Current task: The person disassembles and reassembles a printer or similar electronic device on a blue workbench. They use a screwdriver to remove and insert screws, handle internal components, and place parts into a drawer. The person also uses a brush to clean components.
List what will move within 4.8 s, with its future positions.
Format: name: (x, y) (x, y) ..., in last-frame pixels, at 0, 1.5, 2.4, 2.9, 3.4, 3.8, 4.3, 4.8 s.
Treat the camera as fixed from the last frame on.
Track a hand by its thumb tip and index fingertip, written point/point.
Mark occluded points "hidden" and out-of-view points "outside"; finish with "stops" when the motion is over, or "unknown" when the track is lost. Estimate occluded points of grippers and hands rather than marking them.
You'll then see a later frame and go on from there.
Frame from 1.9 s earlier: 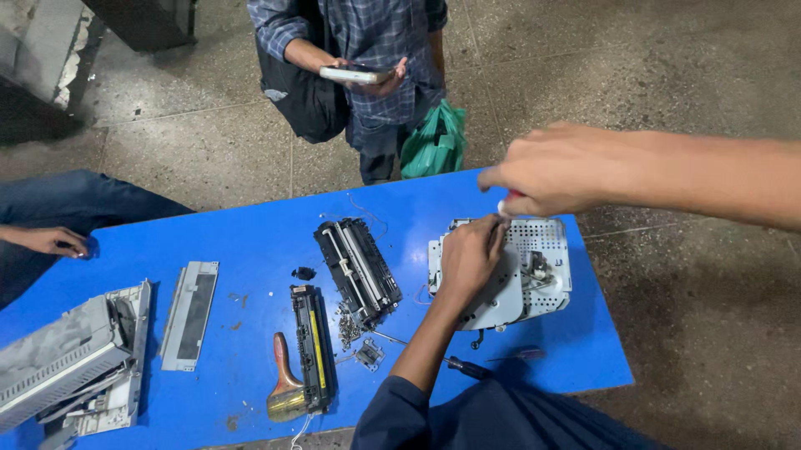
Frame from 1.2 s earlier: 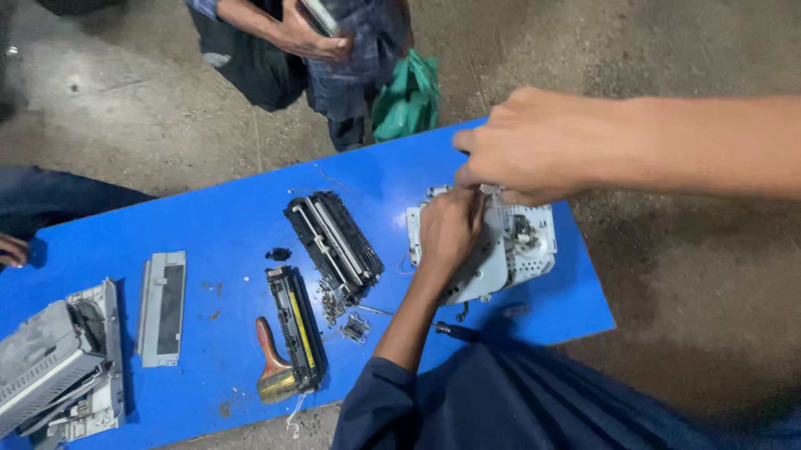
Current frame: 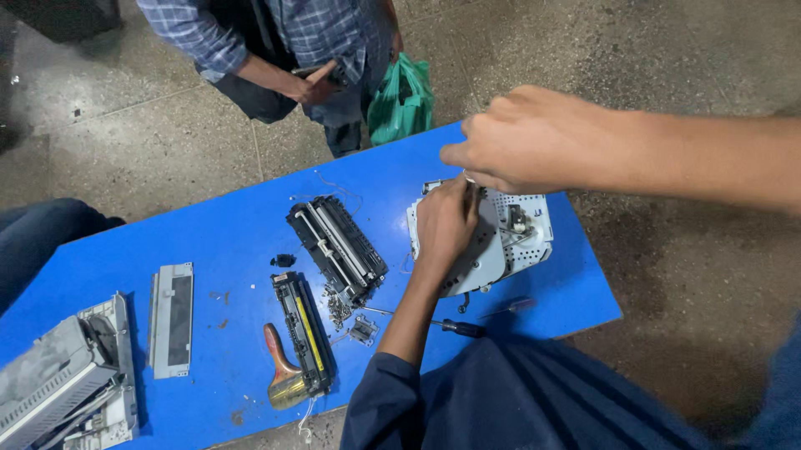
printer chassis with perforated metal plate: (491, 235) (480, 223) (458, 203) (447, 198) (447, 200) (448, 197) (451, 208) (440, 204)
left hand: (477, 191)/(468, 191) (385, 319)/(378, 310) (392, 216)/(391, 202) (380, 190)/(386, 184) (378, 192)/(390, 189) (377, 193)/(391, 190) (374, 235)/(386, 220) (396, 214)/(405, 209)
right hand: (475, 181)/(468, 160) (517, 270)/(573, 197) (479, 259)/(495, 225) (474, 252)/(484, 222) (476, 259)/(485, 234) (502, 247)/(522, 219) (497, 253)/(532, 188) (496, 268)/(522, 230)

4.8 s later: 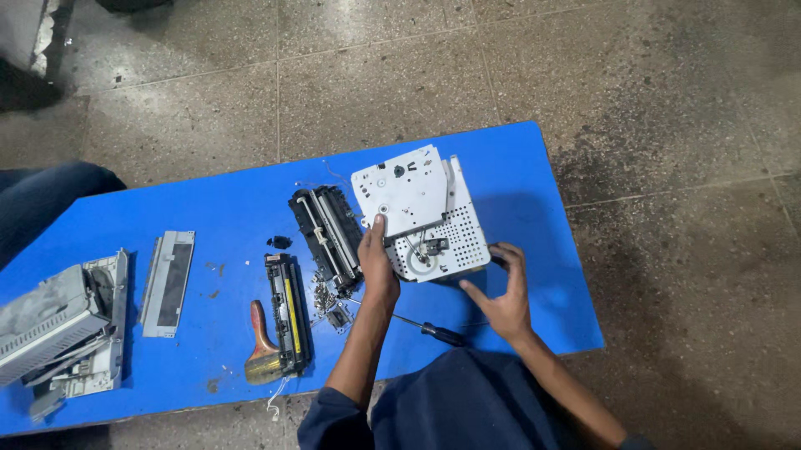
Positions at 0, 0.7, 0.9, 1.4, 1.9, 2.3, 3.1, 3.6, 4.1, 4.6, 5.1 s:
printer chassis with perforated metal plate: (421, 215) (433, 220) (428, 226) (434, 235) (430, 234) (422, 243) (424, 244) (426, 242) (427, 245) (429, 247) (417, 248)
long black-handled screwdriver: (423, 328) (429, 325) (425, 321) (514, 367) (474, 400) (455, 415) (459, 413) (457, 410) (453, 412) (453, 429) (453, 404)
left hand: (377, 220)/(388, 216) (388, 252)/(400, 244) (388, 266)/(406, 251) (436, 282)/(433, 278) (434, 274)/(464, 285) (431, 278)/(460, 286) (438, 282)/(458, 289) (441, 282)/(458, 288) (447, 286)/(462, 293) stops
right hand: (467, 282)/(495, 248) (452, 345)/(445, 321) (444, 332)/(439, 316) (534, 396)/(530, 389) (481, 440)/(483, 406) (463, 446)/(466, 412) (467, 446)/(470, 410) (466, 445)/(463, 410) (457, 444)/(474, 408) (471, 449)/(469, 399) (460, 428)/(475, 394)

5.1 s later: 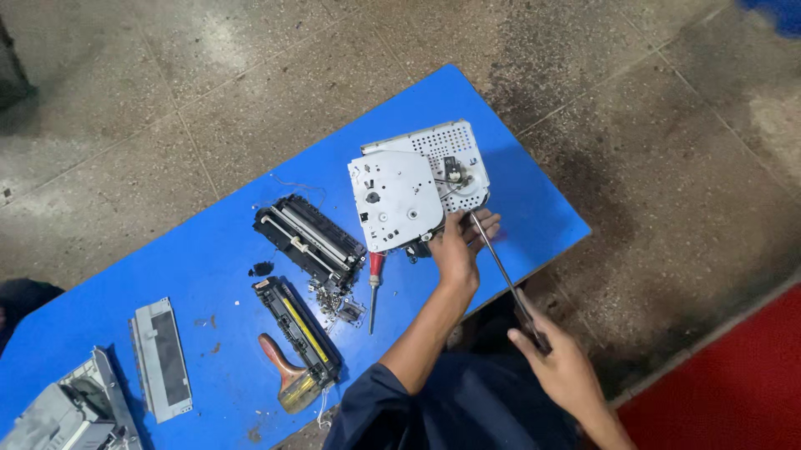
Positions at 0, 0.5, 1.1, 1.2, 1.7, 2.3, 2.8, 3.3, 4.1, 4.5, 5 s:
printer chassis with perforated metal plate: (419, 185) (434, 183) (449, 190) (449, 190) (449, 190) (449, 190) (449, 190) (449, 190) (445, 182) (443, 182) (440, 174)
red-handled screwdriver: (376, 279) (376, 279) (376, 279) (376, 279) (376, 279) (376, 279) (380, 270) (413, 318) (538, 288) (534, 280) (523, 280)
long black-handled screwdriver: (513, 291) (531, 283) (524, 279) (533, 281) (496, 351) (418, 374) hidden hidden hidden hidden hidden
left hand: (459, 211)/(474, 211) (474, 209)/(485, 211) (506, 226)/(516, 233) (507, 223)/(518, 232) (478, 276)/(476, 280) (424, 376)/(420, 383) (350, 350)/(360, 342) (392, 357)/(392, 350) (487, 215)/(507, 212) (486, 215)/(505, 211) (498, 221)/(501, 223)
right hand: (520, 329)/(521, 296) (544, 315)/(548, 298) (530, 298)/(534, 289) (542, 312)/(545, 299) (497, 353)/(492, 347) (430, 377)/(416, 373) (395, 296)/(383, 295) (440, 312)/(432, 309) (518, 256)/(505, 240) (517, 253)/(499, 244) (515, 250)/(500, 254)

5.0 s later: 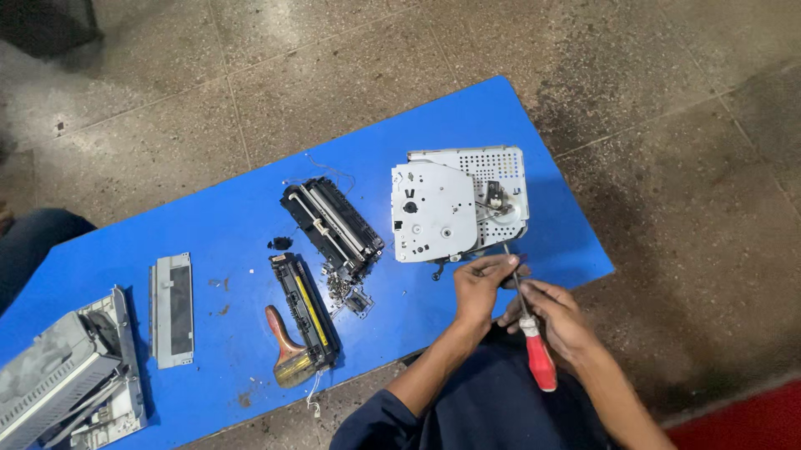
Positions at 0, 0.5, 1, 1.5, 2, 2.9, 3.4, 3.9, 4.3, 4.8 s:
red-handled screwdriver: (529, 328) (544, 328) (543, 318) (540, 318) (539, 321) (538, 314) (548, 317) (557, 303) (563, 270) (592, 230)
left hand: (513, 260)/(516, 260) (518, 260)/(516, 259) (515, 252)/(516, 251) (510, 251)/(522, 244) (508, 246)/(524, 240) (508, 245)/(514, 242) (514, 242)/(526, 232) (504, 231)/(513, 230) (501, 234)/(508, 232) (490, 259)/(495, 258)
right hand: (526, 291)/(509, 292) (527, 289)/(524, 287) (537, 289)/(524, 294) (534, 288)/(522, 287) (540, 285)/(520, 286) (532, 282)/(514, 284) (545, 287)/(528, 282) (546, 283)/(531, 279) (553, 262)/(541, 256) (558, 229)/(550, 218)

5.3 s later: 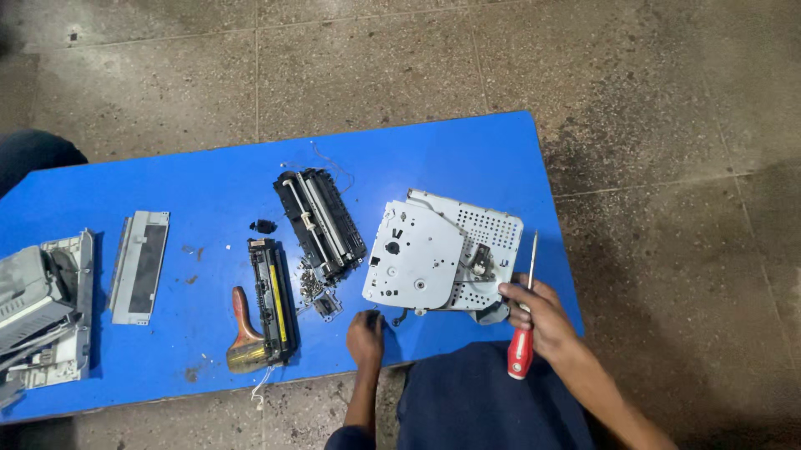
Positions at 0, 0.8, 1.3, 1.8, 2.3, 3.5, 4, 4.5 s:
printer chassis with perforated metal plate: (443, 255) (436, 223) (415, 193) (423, 206) (424, 196) (426, 194) (418, 196) (416, 195)
red-handled screwdriver: (524, 319) (531, 324) (561, 301) (563, 280) (556, 276) (557, 278) (562, 275) (566, 271)
left hand: (380, 314)/(375, 312) (417, 256)/(385, 216) (380, 196)/(365, 167) (498, 273)/(471, 262) (491, 257)/(475, 252) (492, 257)/(478, 252) (478, 269)/(471, 248) (477, 272)/(469, 248)
right hand: (502, 289)/(510, 287) (528, 310)/(512, 302) (570, 315)/(548, 291) (575, 292)/(542, 271) (563, 282)/(531, 265) (567, 283)/(534, 267) (566, 292)/(540, 272) (570, 279)/(537, 261)

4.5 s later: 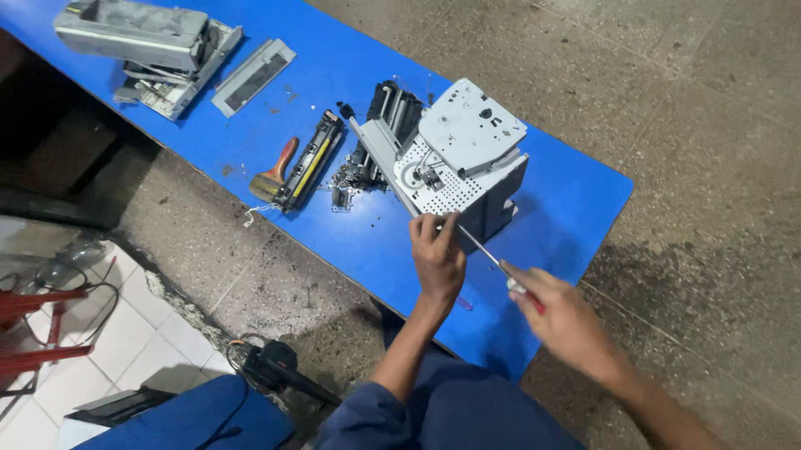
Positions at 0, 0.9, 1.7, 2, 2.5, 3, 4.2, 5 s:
red-handled screwdriver: (516, 285) (545, 273) (525, 281) (525, 284) (529, 276) (528, 279) (533, 275) (533, 282)
left hand: (452, 238)/(458, 211) (484, 246)/(475, 219) (492, 252)/(477, 233) (484, 243)/(479, 232) (489, 237)/(481, 224) (487, 233)/(481, 224) (483, 260)/(474, 244) (493, 253)/(505, 240)
right hand: (514, 294)/(500, 261) (566, 295)/(533, 265) (541, 306)/(547, 264) (548, 305)/(543, 271) (543, 306)/(536, 281) (551, 307)/(533, 282) (546, 300)/(525, 268) (564, 305)/(547, 277)

